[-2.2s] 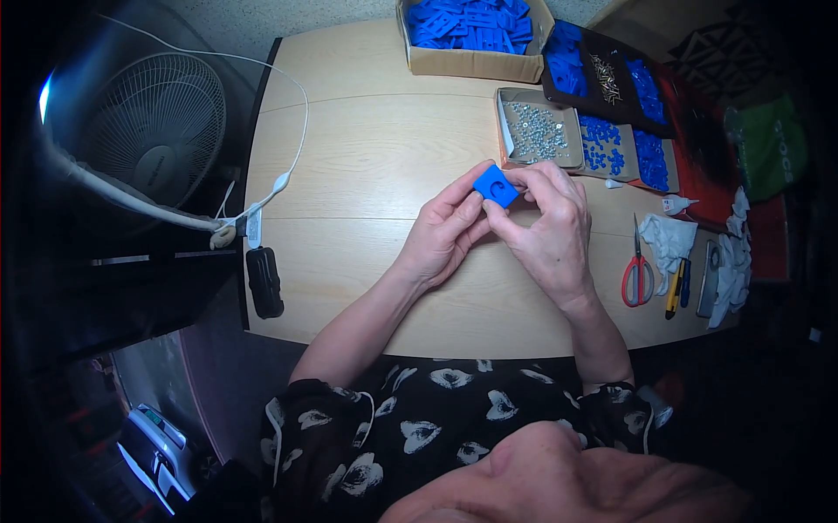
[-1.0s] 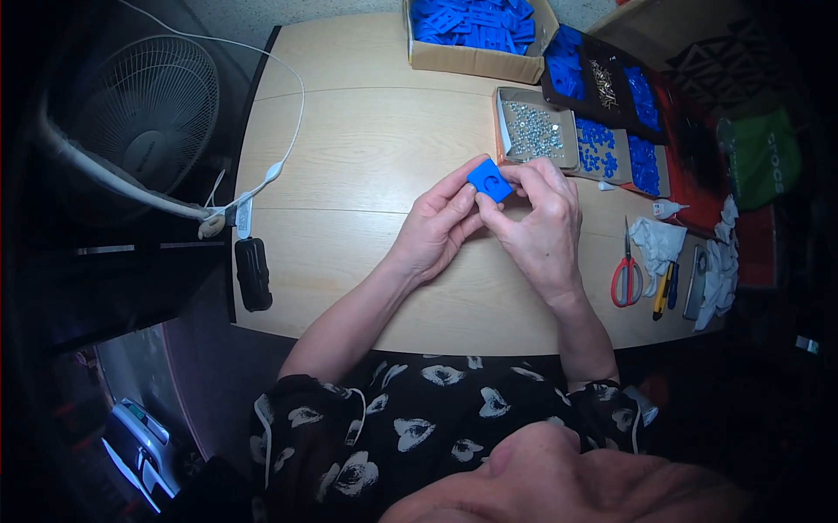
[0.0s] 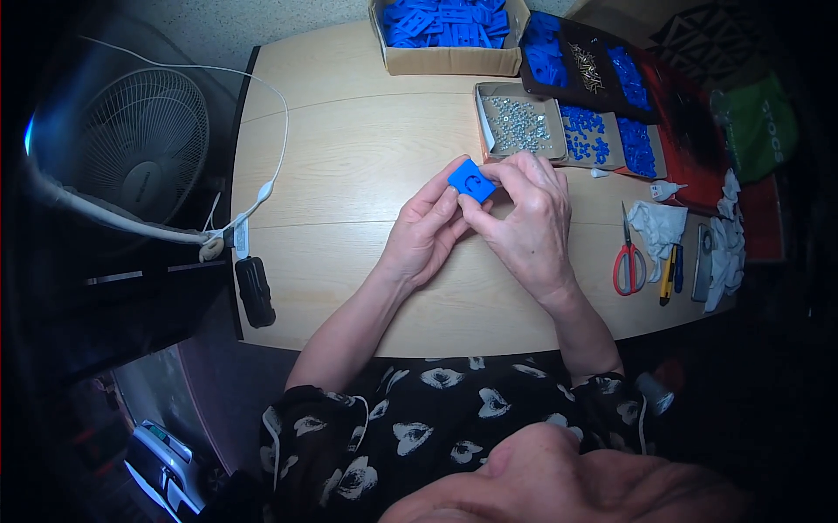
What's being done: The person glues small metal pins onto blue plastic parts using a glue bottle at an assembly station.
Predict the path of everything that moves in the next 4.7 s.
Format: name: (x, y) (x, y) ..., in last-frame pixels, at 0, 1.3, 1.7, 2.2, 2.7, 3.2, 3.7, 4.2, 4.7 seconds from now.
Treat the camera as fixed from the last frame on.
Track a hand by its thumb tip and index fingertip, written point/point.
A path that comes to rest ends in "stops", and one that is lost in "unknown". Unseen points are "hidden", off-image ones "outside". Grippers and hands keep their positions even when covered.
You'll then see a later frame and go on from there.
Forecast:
blue plastic plate with C-shaped cutout: (471, 183) (418, 112) (414, 54) (416, 50) (413, 59) (410, 64) (415, 60) stops
right hand: (472, 196)/(487, 179) (417, 135)/(437, 108) (408, 76)/(433, 48) (411, 69)/(433, 43) (408, 77)/(427, 47) (406, 85)/(426, 48) (412, 79)/(427, 46) unknown

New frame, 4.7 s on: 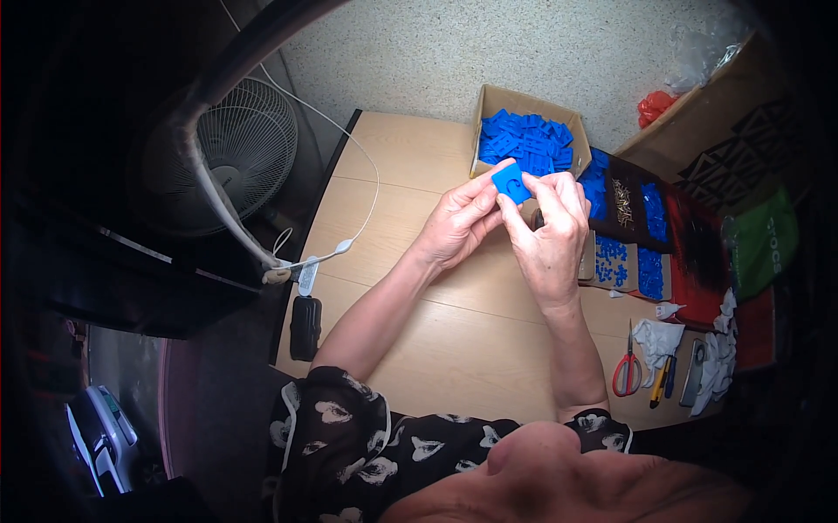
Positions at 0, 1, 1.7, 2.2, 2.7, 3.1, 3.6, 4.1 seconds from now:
blue plastic plate with C-shaped cutout: (512, 184) (510, 195) (519, 228) (523, 235) stops
left hand: (493, 186)/(508, 161) (490, 194)/(509, 179) (503, 218)/(521, 208) (508, 225)/(523, 214) stops
right hand: (507, 201)/(525, 180) (505, 205)/(524, 191) (538, 226)/(534, 235) (542, 239)/(537, 242) (541, 253)/(535, 245) (543, 253)/(537, 245) (531, 260)/(533, 241) (532, 259)/(535, 241)

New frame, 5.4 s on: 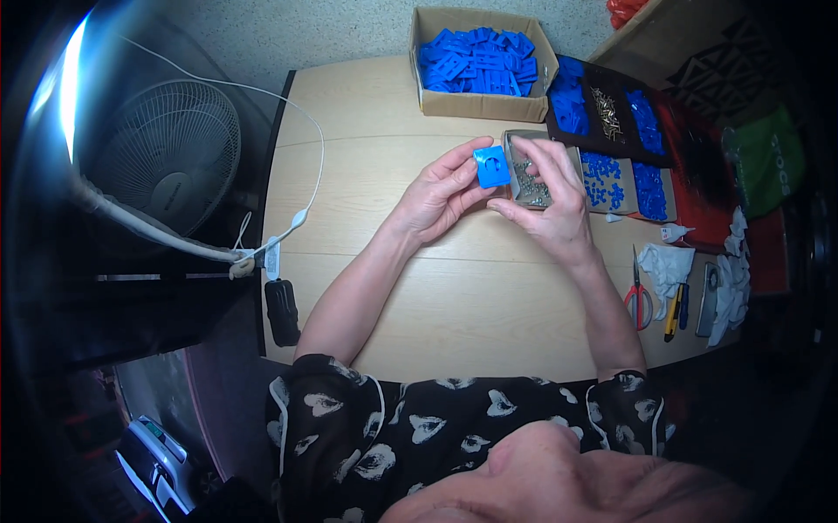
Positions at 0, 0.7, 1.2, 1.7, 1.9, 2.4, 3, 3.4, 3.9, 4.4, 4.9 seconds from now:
blue plastic plate with C-shaped cutout: (492, 166) (496, 174) (495, 177) (491, 172) (486, 164) (491, 174) (488, 169) (457, 99) (448, 98) (450, 93) (452, 92)
left hand: (470, 160)/(489, 142) (476, 165)/(498, 151) (474, 168)/(497, 155) (470, 164)/(493, 151) (463, 157)/(484, 144) (470, 166)/(491, 151) (468, 164)/(490, 147) (427, 97)/(452, 72) (418, 94)/(450, 71) (419, 87)/(450, 70) (419, 83)/(451, 69)
right hand: (501, 200)/(518, 146) (503, 197)/(505, 153) (505, 198)/(507, 157) (510, 190)/(510, 148) (527, 163)/(522, 147) (510, 175)/(506, 173) (506, 170)/(505, 166) (477, 98)/(477, 96) (468, 95)/(468, 95) (466, 89)/(471, 92) (466, 86)/(471, 90)

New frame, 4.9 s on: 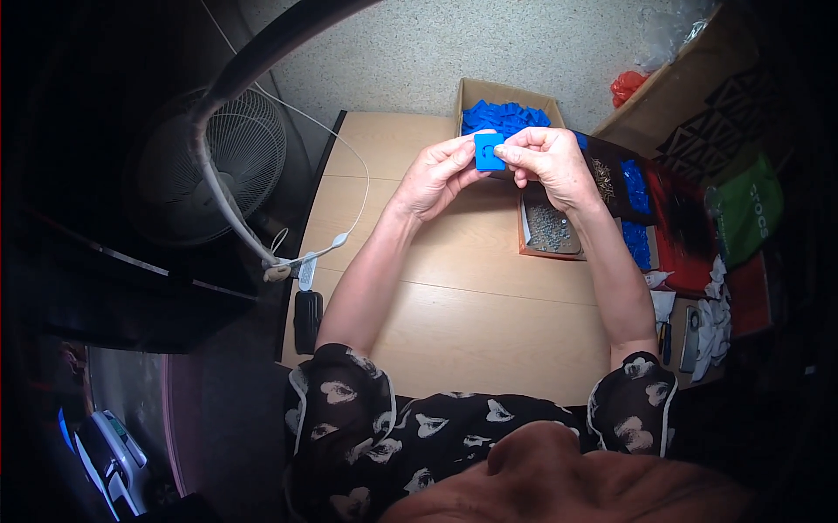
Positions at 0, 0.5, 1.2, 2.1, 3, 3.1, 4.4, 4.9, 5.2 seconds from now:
blue plastic plate with C-shaped cutout: (490, 152) (488, 156) (489, 158) (493, 160) (491, 161) (491, 163) (492, 128) (497, 126) (499, 132)

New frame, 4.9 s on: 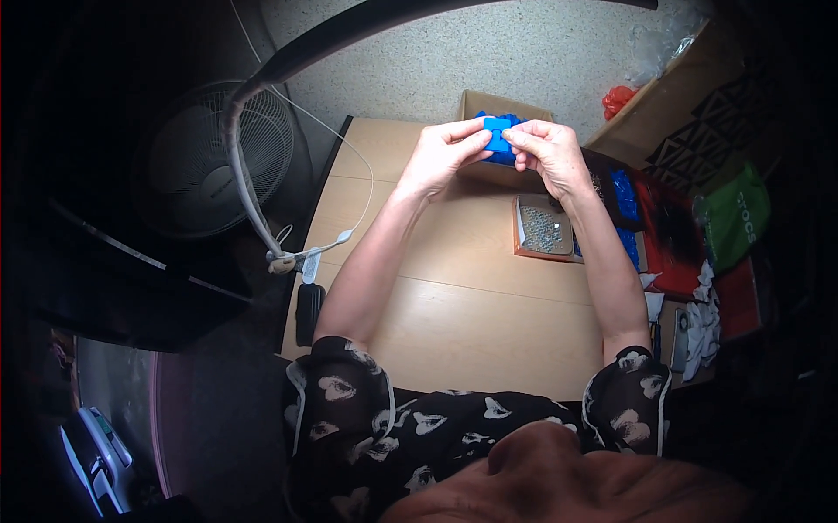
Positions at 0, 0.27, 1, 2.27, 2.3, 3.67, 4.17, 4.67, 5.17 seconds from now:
blue plastic plate with C-shaped cutout: (498, 135) (499, 140) (502, 146) (507, 162) (507, 162) (506, 175) (510, 177) stops
left hand: (487, 132)/(489, 122) (489, 136)/(490, 127) (493, 143)/(494, 135) (496, 157)/(499, 149) (495, 157)/(500, 149) (496, 175)/(501, 165) (499, 177)/(504, 167) (499, 177)/(503, 168) (500, 184)/(504, 171)
right hand: (509, 132)/(512, 140) (511, 136)/(516, 145) (513, 144)/(518, 150) (517, 165)/(518, 164) (518, 165)/(518, 165) (518, 178)/(521, 178) (520, 179)/(523, 179) (520, 180)/(522, 181) (521, 186)/(524, 185)

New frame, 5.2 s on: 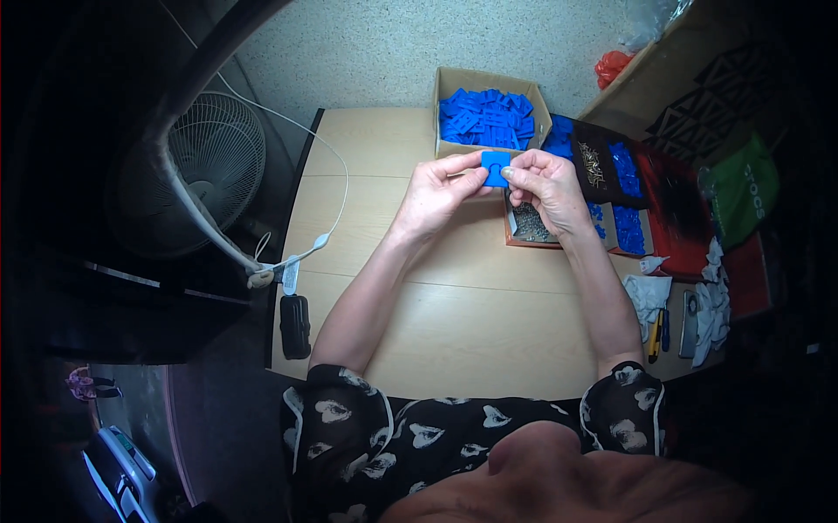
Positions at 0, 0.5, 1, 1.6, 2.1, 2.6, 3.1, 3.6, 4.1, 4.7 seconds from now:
blue plastic plate with C-shaped cutout: (496, 169) (463, 125) (439, 117) (455, 120) (464, 131) (476, 146) (473, 170) (482, 201) (486, 216) (472, 225)
left hand: (483, 170)/(488, 154) (448, 133)/(455, 108) (424, 126)/(430, 98) (440, 123)/(447, 106) (452, 133)/(456, 118) (467, 146)/(469, 132) (458, 166)/(466, 164) (473, 189)/(477, 194) (467, 212)/(478, 206) (465, 241)/(468, 221)
right hand: (507, 171)/(512, 169) (480, 126)/(484, 124) (454, 120)/(459, 116) (470, 119)/(476, 121) (479, 130)/(485, 133) (492, 144)/(493, 149) (498, 173)/(492, 185) (495, 200)/(498, 211) (498, 221)/(500, 228) (500, 231)/(496, 231)

